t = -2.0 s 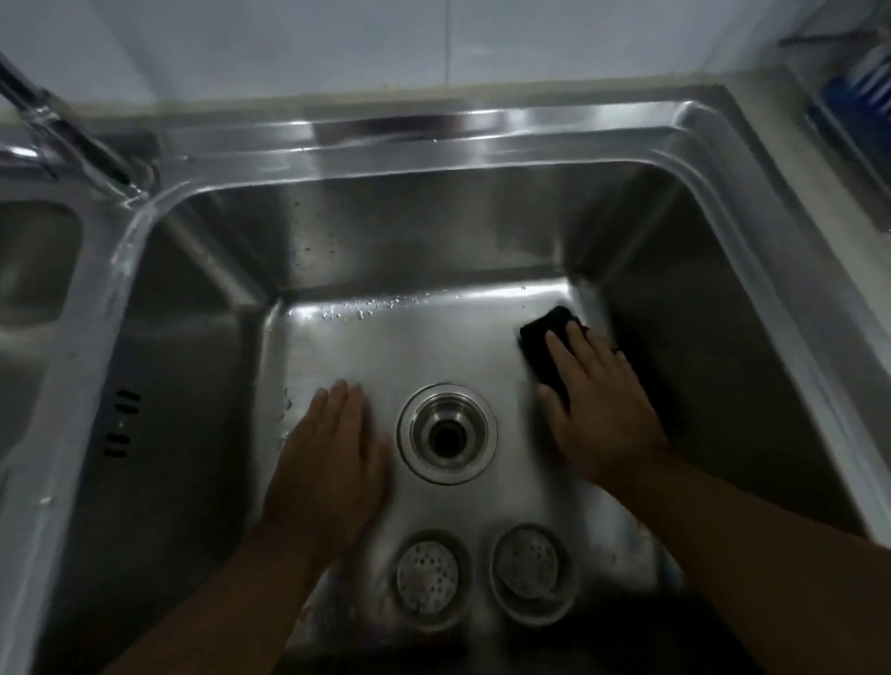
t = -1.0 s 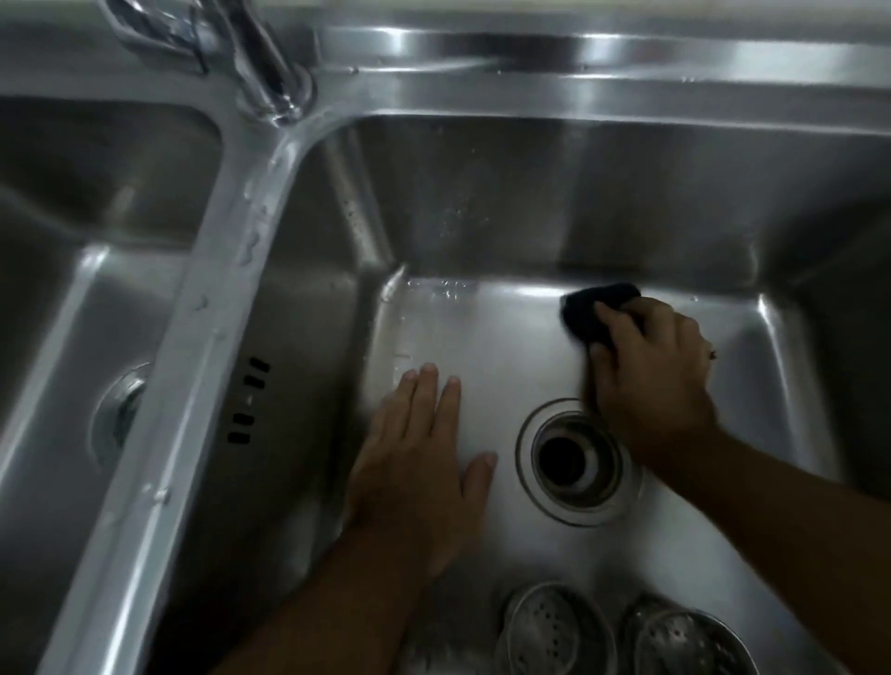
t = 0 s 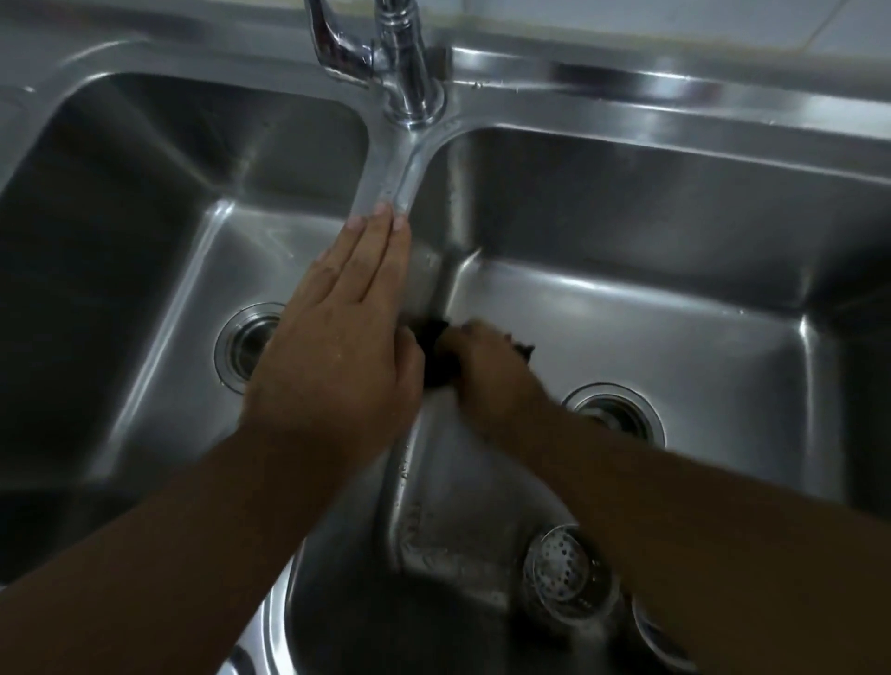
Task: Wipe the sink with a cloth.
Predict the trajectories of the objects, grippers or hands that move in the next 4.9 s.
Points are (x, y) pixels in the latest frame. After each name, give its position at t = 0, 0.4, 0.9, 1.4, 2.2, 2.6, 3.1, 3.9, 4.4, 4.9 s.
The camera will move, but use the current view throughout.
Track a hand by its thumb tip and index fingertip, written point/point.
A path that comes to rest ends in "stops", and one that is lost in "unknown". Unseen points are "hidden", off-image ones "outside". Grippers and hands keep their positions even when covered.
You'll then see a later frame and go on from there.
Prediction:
black cloth: (448, 353) (417, 462) (456, 373) (556, 331) (650, 298) (715, 299) (659, 306) (715, 366) (584, 320) (407, 466)
left hand: (406, 322)/(392, 204) (389, 311)/(388, 208) (385, 316)/(395, 208) (515, 360)/(503, 279) (540, 406)/(492, 340) (538, 413)/(486, 364) (547, 410)/(491, 344) (527, 404)/(483, 335) (509, 366)/(490, 282) (382, 391)/(365, 274)
right hand: (466, 376)/(442, 352) (419, 472)/(406, 459) (452, 408)/(423, 367) (577, 362)/(546, 328) (628, 316)/(657, 300) (697, 316)/(712, 308) (633, 314)/(650, 303) (719, 367)/(735, 349) (582, 316)/(596, 309) (422, 494)/(403, 438)

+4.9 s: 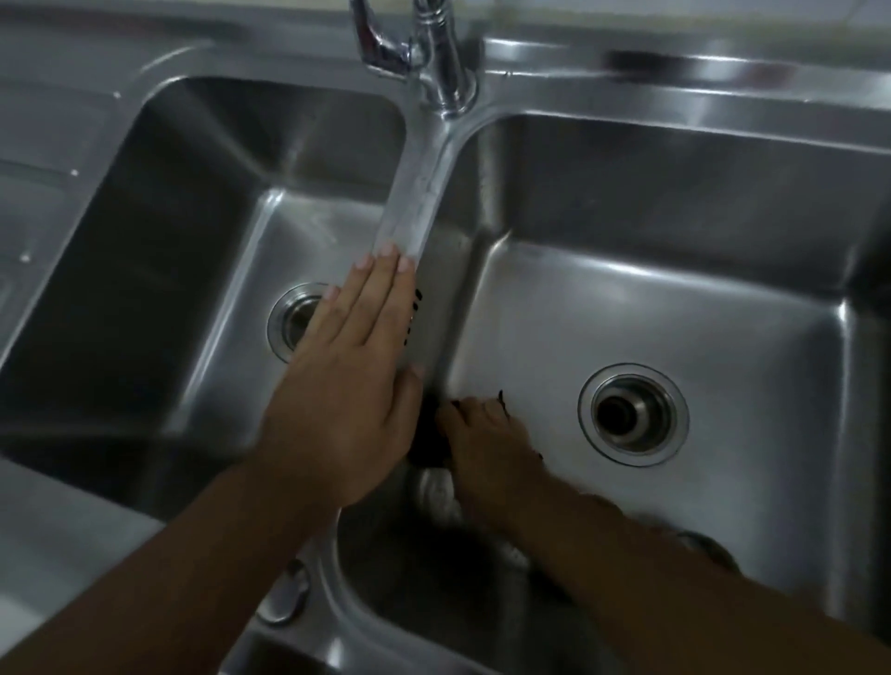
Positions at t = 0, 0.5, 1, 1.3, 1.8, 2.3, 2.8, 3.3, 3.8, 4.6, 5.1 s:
black cloth: (437, 434) (436, 365) (442, 325) (488, 198) (456, 370) (478, 356) (650, 313) (731, 398) (713, 458) stops
metal strainer basket: (583, 532) (583, 532) (583, 532) (583, 532) (583, 532) (583, 532) (583, 532) (583, 532) (583, 532) (581, 305) (588, 299)
metal strainer basket with wire handle: (706, 551) (706, 551) (706, 551) (706, 551) (706, 551) (706, 551) (706, 551) (706, 551) (706, 551) (706, 551) (686, 577)
left hand: (416, 359)/(403, 254) (441, 376)/(402, 246) (431, 376)/(404, 253) (429, 383)/(403, 254) (421, 380)/(400, 250) (409, 363)/(400, 249) (444, 356)/(443, 269) (638, 416)/(626, 348) (612, 512)/(609, 482) (564, 298)/(558, 298) (744, 573)/(679, 520)
right hand: (451, 460)/(434, 409) (433, 384)/(436, 370) (445, 335)/(444, 313) (493, 224)/(492, 199) (458, 389)/(448, 372) (496, 366)/(490, 351) (675, 333)/(667, 304) (760, 428)/(752, 391) (739, 477)/(736, 456) (745, 476)/(746, 461) (738, 477)/(736, 456)

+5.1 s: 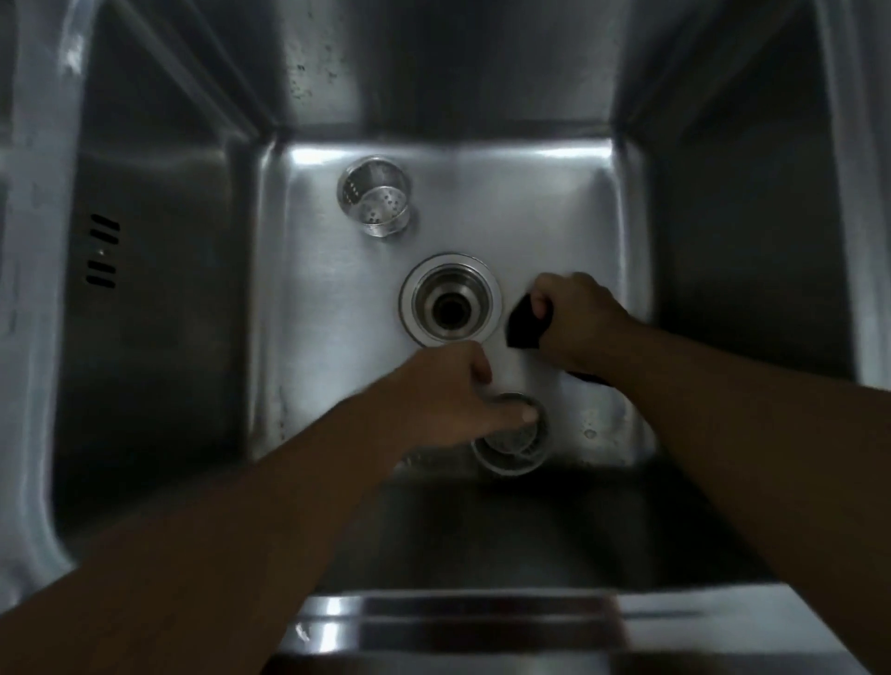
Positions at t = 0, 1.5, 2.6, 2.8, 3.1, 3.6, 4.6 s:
black cloth: (529, 323) (550, 296) (379, 447) (451, 466) (308, 404) (289, 465) (273, 395)
metal strainer basket with wire handle: (510, 434) (508, 164) stops
left hand: (536, 414)/(494, 387) (467, 280)/(474, 270) (316, 371)/(319, 303) (285, 362)/(301, 276) (145, 332)/(159, 247) (102, 315)/(52, 194) (107, 309)/(57, 192)
right hand: (550, 333)/(541, 314) (572, 309)/(557, 283) (387, 454)/(379, 431) (457, 473)/(446, 446) (269, 381)/(289, 355) (262, 448)/(265, 432) (289, 392)/(289, 379)

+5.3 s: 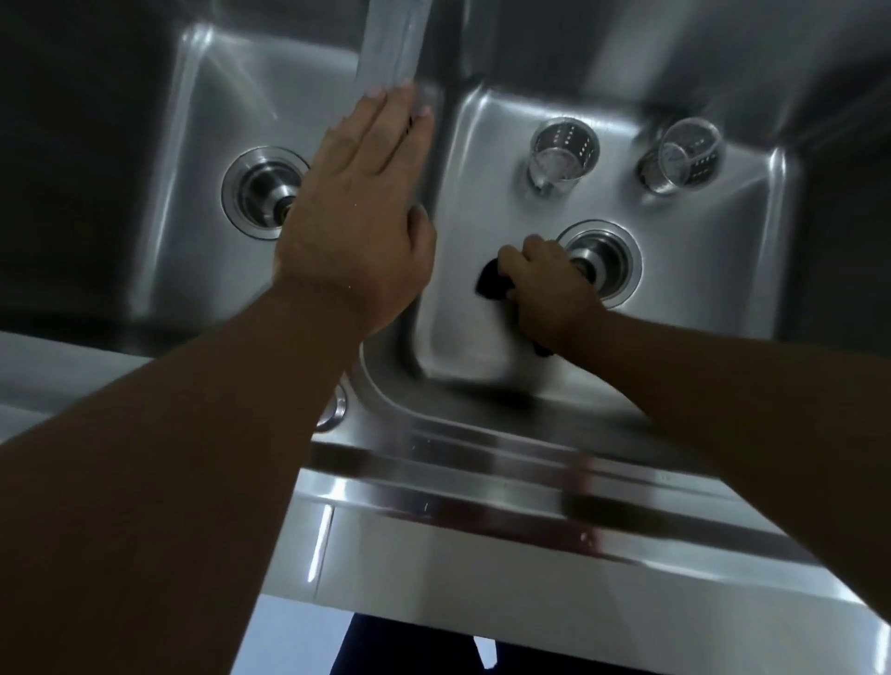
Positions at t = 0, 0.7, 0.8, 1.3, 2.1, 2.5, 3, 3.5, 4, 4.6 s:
black cloth: (501, 285) (486, 397) (552, 419) (659, 483) outside outside outside (309, 238) (414, 446) outside
left hand: (415, 199)/(413, 96) (448, 265)/(443, 189) (483, 323)/(480, 248) (498, 422)/(479, 361) (872, 192)/outside (704, 70)/outside (338, 91)/outside (201, 324)/(201, 207) (85, 539)/(136, 394) outside
right hand: (521, 290)/(510, 269) (495, 397)/(475, 395) (566, 418)/(544, 414) (612, 534)/(595, 439) outside outside outside (311, 247)/(291, 199) (318, 475)/(344, 378) outside

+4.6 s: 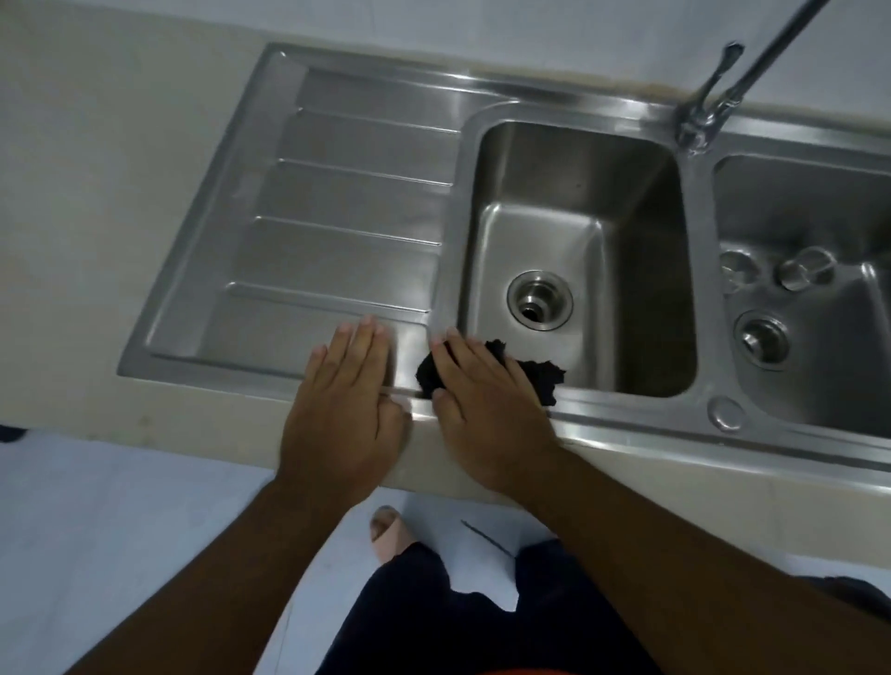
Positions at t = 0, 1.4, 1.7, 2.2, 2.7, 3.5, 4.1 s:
black cloth: (494, 373) (603, 157) (545, 225) (553, 201) (546, 160) (498, 204) (498, 225)
left hand: (389, 393)/(381, 325) (513, 167)/(498, 111) (509, 177)/(496, 122) (508, 182)/(497, 129) (508, 173)/(497, 114) (502, 170)/(490, 113) (495, 171)/(489, 114)
right hand: (439, 386)/(438, 331) (611, 191)/(599, 136) (550, 247)/(542, 226) (570, 215)/(565, 199) (567, 179)/(559, 165) (501, 219)/(495, 202) (518, 234)/(509, 208)

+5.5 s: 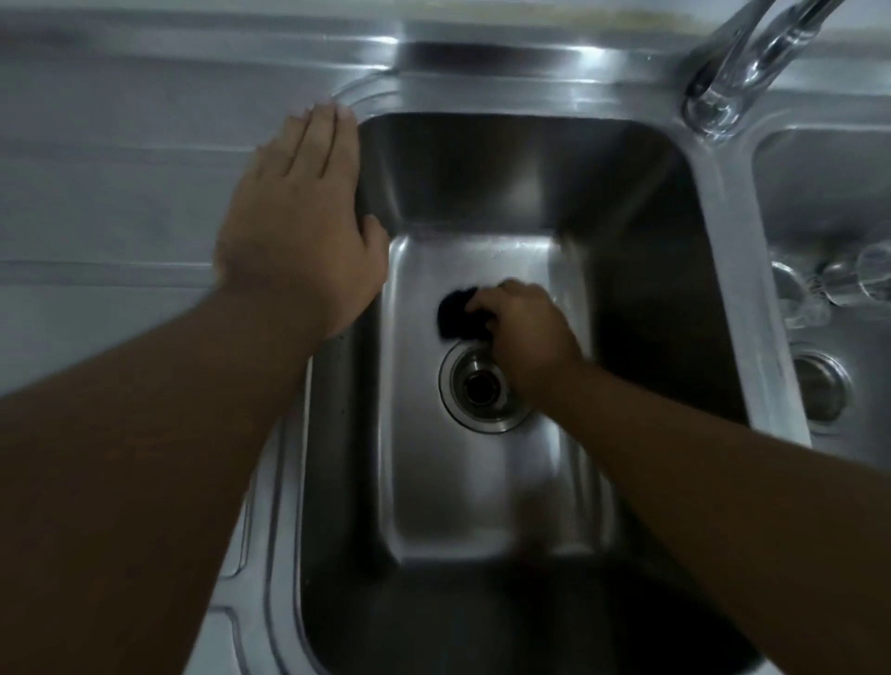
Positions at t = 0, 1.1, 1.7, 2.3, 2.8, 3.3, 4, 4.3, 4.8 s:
black cloth: (466, 315) (518, 397) (547, 420) (562, 449) (405, 583) (425, 621) (529, 576) (562, 567) (513, 276)
left hand: (375, 210)/(338, 99) (410, 392)/(378, 290) (412, 399)/(388, 311) (413, 400)/(390, 316) (406, 390)/(386, 314) (406, 384)/(384, 312) (411, 383)/(386, 312) stops
right hand: (500, 335)/(472, 304) (541, 399)/(509, 372) (560, 418)/(540, 397) (555, 428)/(536, 415) (399, 530)/(375, 512) (442, 579)/(391, 576) (500, 527)/(486, 510) (544, 537)/(533, 525) (542, 304)/(516, 275)

